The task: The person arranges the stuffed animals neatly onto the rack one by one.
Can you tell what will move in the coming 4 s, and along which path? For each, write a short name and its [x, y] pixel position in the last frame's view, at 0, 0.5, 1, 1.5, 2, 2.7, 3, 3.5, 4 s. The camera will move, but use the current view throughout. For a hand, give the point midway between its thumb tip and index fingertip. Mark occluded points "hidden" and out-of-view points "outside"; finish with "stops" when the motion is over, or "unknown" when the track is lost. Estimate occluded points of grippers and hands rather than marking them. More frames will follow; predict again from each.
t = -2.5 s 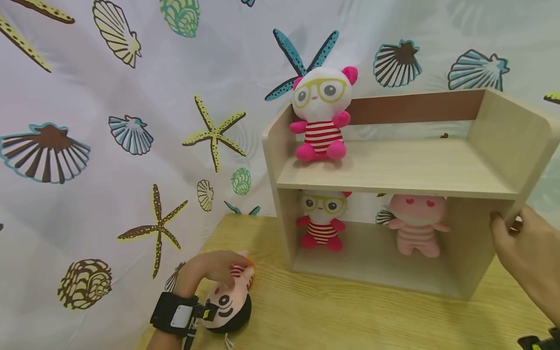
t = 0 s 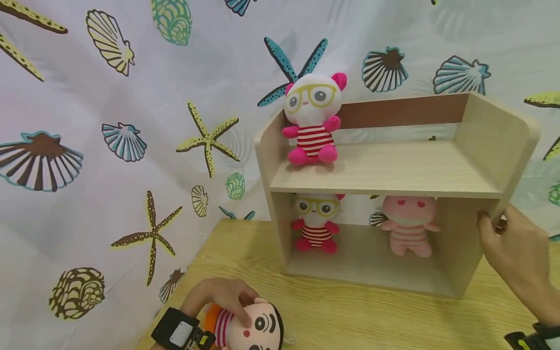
boy plush doll with striped shirt and orange shorts: [247, 329] [265, 323] [305, 293] [328, 246] [356, 182] [410, 121] [422, 113] [434, 112] [443, 110]
left hand: [258, 310] [278, 302] [302, 266] [313, 219] [332, 162] [380, 113] [395, 104] [413, 102] [419, 100]

